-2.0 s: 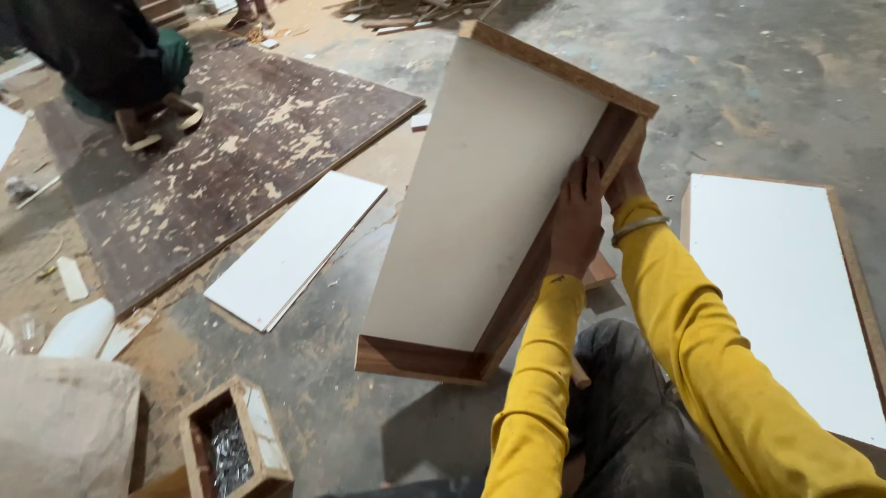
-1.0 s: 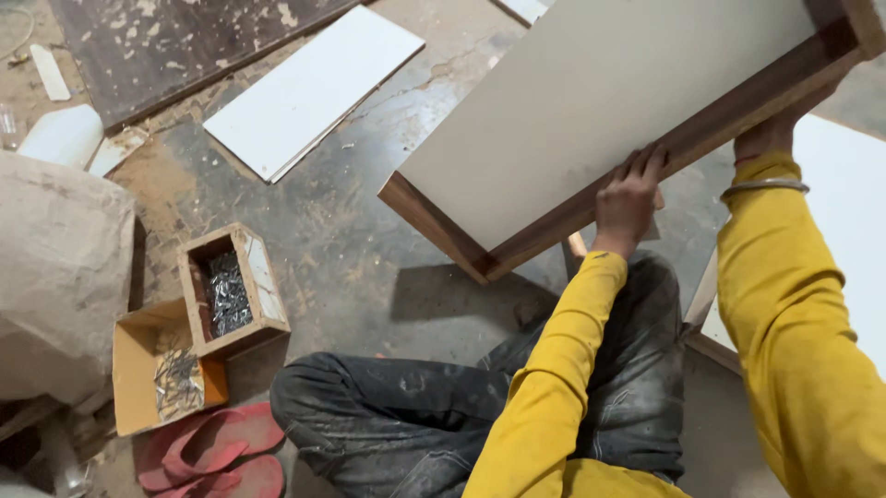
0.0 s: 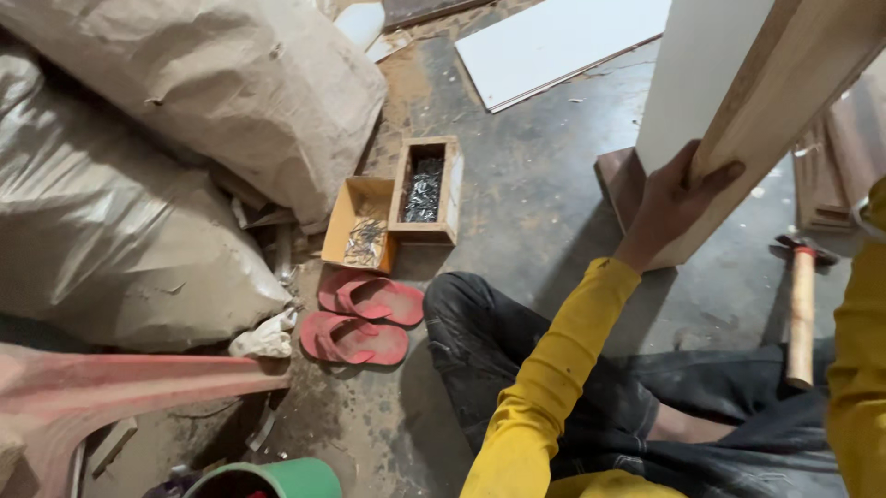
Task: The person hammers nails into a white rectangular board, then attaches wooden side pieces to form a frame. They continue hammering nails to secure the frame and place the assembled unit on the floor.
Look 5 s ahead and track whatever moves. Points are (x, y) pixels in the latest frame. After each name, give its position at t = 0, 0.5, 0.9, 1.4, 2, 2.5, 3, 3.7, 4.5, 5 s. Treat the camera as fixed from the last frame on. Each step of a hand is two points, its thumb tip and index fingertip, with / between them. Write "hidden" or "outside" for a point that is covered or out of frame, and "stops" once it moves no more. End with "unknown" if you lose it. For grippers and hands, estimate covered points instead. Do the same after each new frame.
wooden drawer frame with white panel: (734, 118) (762, 91) (806, 48) (773, 60) (768, 57) (768, 57) (768, 57) (832, 3) stops
hammer with wooden handle: (802, 304) (802, 304) (802, 304) (802, 304) (788, 283) (784, 291) outside stops
left hand: (737, 171)/(725, 158) (469, 160)/(475, 145) (426, 193)/(426, 199) (422, 190)/(417, 188) (441, 160)/(432, 159) outside (628, 40)/(630, 39) outside (695, 14)/(699, 6) (696, 28)/(698, 20)

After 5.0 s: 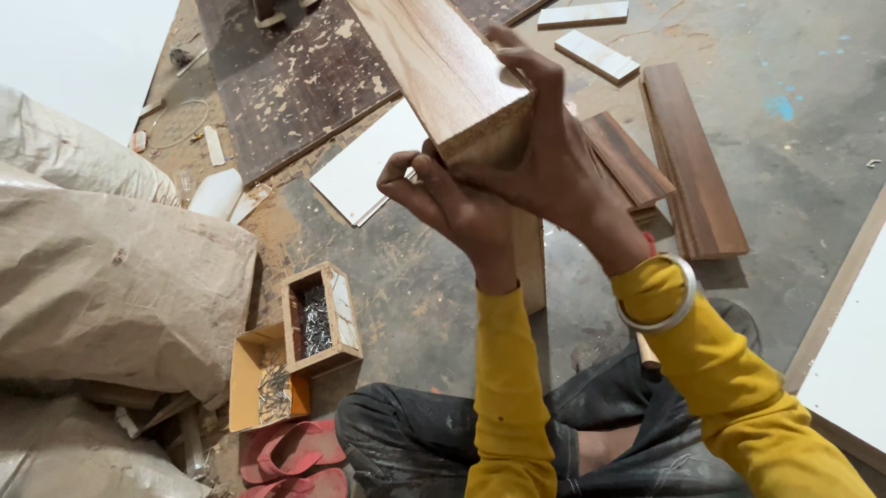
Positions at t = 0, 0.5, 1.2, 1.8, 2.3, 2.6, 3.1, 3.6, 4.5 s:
wooden drawer frame with white panel: (478, 131) (482, 138) (486, 151) (492, 144) (485, 145) (486, 140) (487, 165) stops
hammer with wooden handle: (647, 346) (647, 346) (647, 346) (647, 346) (647, 346) (647, 346) (647, 346) (631, 278) (649, 69)
left hand: (412, 167)/(418, 157) (387, 129)/(380, 126) (453, 49)/(449, 44) (440, 55)/(437, 43) (443, 88)/(449, 64) (438, 89)/(446, 67) (445, 85)/(451, 68) (448, 82)/(457, 72) (462, 89)/(465, 78)
right hand: (449, 168)/(504, 63) (452, 151)/(491, 82) (455, 164)/(509, 83) (451, 156)/(479, 104) (444, 159)/(477, 101) (445, 156)/(479, 102) (527, 170)/(563, 126) (612, 300)/(637, 275) (681, 125)/(683, 131)

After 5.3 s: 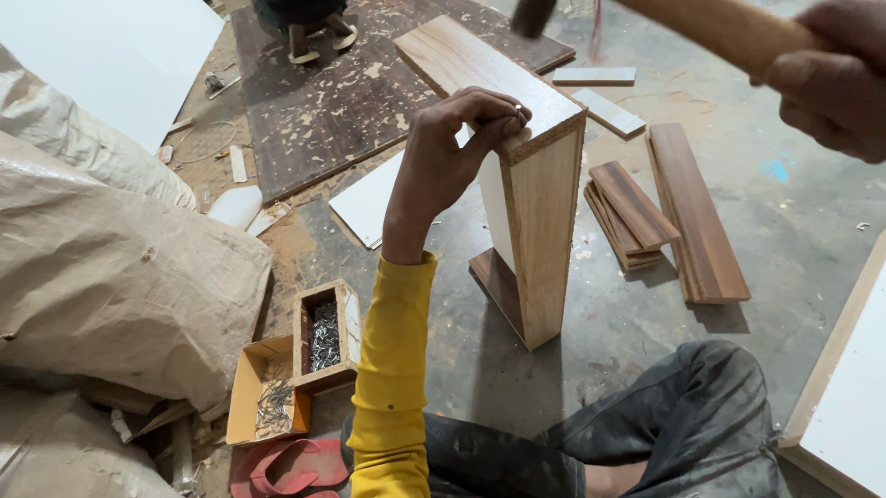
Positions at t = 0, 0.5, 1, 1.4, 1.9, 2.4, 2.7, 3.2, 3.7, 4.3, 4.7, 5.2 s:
hammer with wooden handle: (699, 21) (669, 16) (657, 71) (666, 45) (674, 3) (647, 79) (644, 29) (645, 56) (626, 43) (636, 55) (649, 28) (646, 55)
left hand: (513, 121)/(518, 110) (516, 124)/(519, 116) (516, 127)/(519, 116) (517, 125)/(517, 118) (520, 125)/(522, 122) (519, 124)/(524, 122) (518, 122)/(526, 120) (522, 121)/(526, 116) (525, 59)/(525, 35) (533, 64)/(534, 61) (533, 59)/(545, 49) (525, 67)/(540, 48)
right hand: (756, 95)/(749, 87) (752, 86)/(748, 75) (747, 105)/(743, 78) (766, 89)/(769, 66) (753, 72)/(754, 51) (740, 117)/(737, 81) (741, 90)/(738, 68) (741, 104)/(735, 77) (711, 74)/(728, 68) (742, 33)/(748, 54) (721, 77)/(736, 80) (721, 95)/(739, 94)

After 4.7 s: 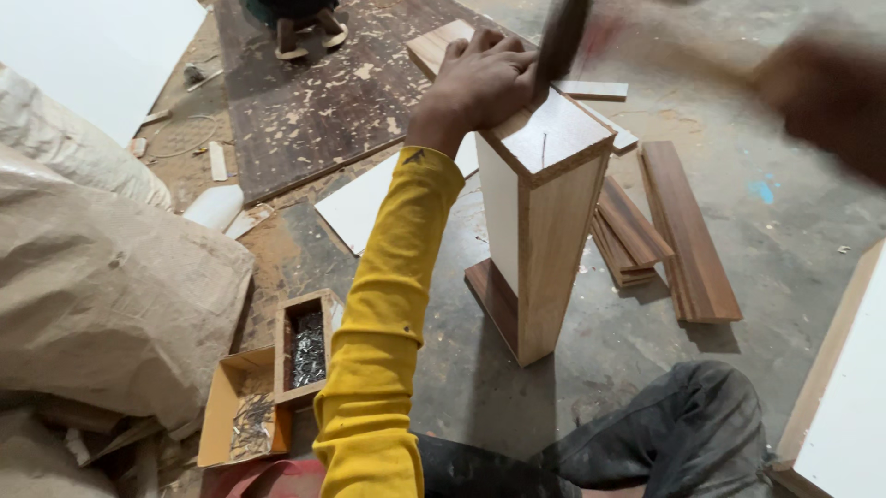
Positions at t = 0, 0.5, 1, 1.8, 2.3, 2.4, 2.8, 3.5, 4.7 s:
wooden drawer frame with white panel: (537, 208) (534, 206) (534, 209) (524, 205) (517, 211) (517, 208) (520, 205) (509, 212) (520, 216)
hammer with wooden handle: (671, 48) (665, 76) (759, 13) (636, 102) (628, 82) outside (604, 63) outside (606, 69)
left hand: (540, 71)/(550, 62) (531, 79)/(545, 60) (540, 74)/(545, 62) (527, 76)/(534, 65) (528, 80)/(529, 73) (524, 77)/(523, 84) (512, 97)/(518, 65) (522, 58)/(515, 44) (522, 41)/(520, 30)
right hand: (737, 102)/(749, 106) (736, 121)/(751, 120) (748, 97)/(758, 98) (713, 140)/(727, 130) (718, 112)/(729, 101) (737, 69)/(741, 64) (691, 95)/(707, 76) outside/(681, 18) (656, 95)/(683, 87)

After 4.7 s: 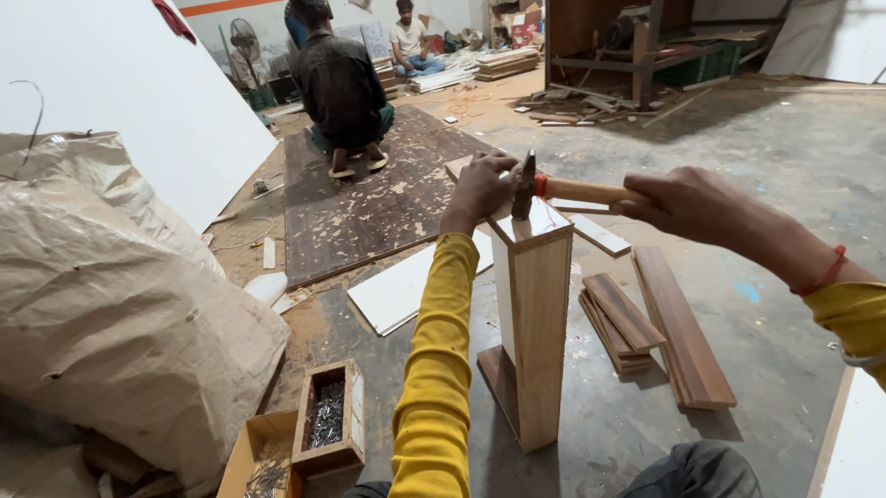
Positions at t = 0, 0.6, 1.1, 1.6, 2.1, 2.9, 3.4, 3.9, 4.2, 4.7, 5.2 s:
wooden drawer frame with white panel: (526, 302) (527, 295) (491, 291) (534, 293) (500, 277) (508, 291) (512, 286) (516, 282) (519, 280) (517, 292) (519, 294)
hammer with wooden handle: (584, 192) (629, 301) (646, 381) (666, 213) (522, 183) (479, 181) (528, 164) (540, 173) (557, 165) (547, 168) (542, 169)
left hand: (525, 173)/(523, 166) (541, 349)/(522, 338) (501, 332)/(501, 328) (525, 302)/(536, 301) (532, 292)/(547, 291) (538, 294)/(558, 295) (414, 275)/(421, 272) (336, 431)/(335, 440) (333, 427)/(328, 436) (331, 403)/(321, 412) (425, 206)/(430, 208)
right hand: (621, 210)/(642, 206) (637, 303)/(619, 327) (633, 367)/(631, 376) (653, 219)/(635, 229) (513, 176)/(505, 185) (468, 181)/(468, 191) (512, 150)/(508, 162) (531, 156)/(524, 170) (544, 150)/(541, 156) (535, 154)/(533, 159) (532, 157)/(527, 163)

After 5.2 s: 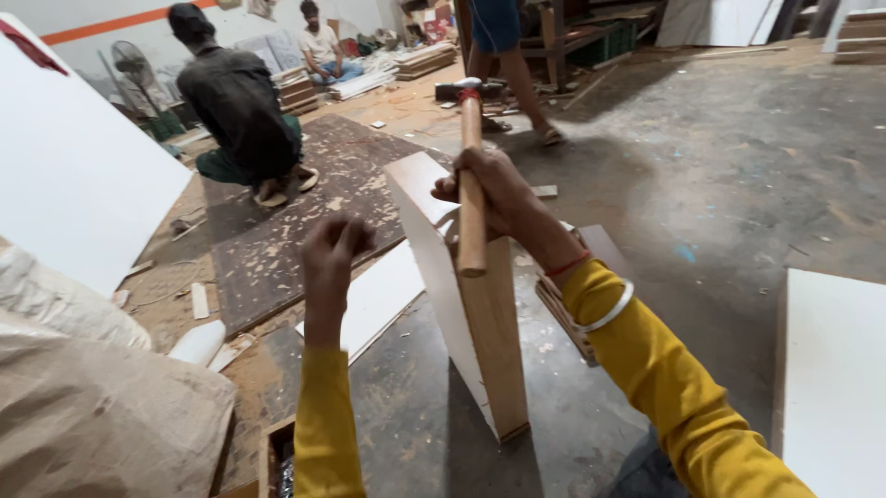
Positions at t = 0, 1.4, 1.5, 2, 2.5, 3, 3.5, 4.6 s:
hammer with wooden handle: (471, 173) (463, 166) (472, 163) (546, 181) (583, 152) (554, 173) (532, 177) (547, 159)
left hand: (356, 229)/(362, 230) (422, 193)/(426, 186) (425, 198)/(429, 191) (469, 220)/(468, 216) (474, 217)/(469, 214) (468, 218)/(468, 216) (464, 222)/(464, 219) (472, 225)/(476, 220)
right hand: (458, 162)/(455, 169) (453, 145)/(447, 157) (461, 141)/(456, 151) (529, 156)/(517, 160) (612, 192)/(617, 183) (586, 202)/(595, 182) (566, 206)/(574, 182) (575, 191)/(584, 178)

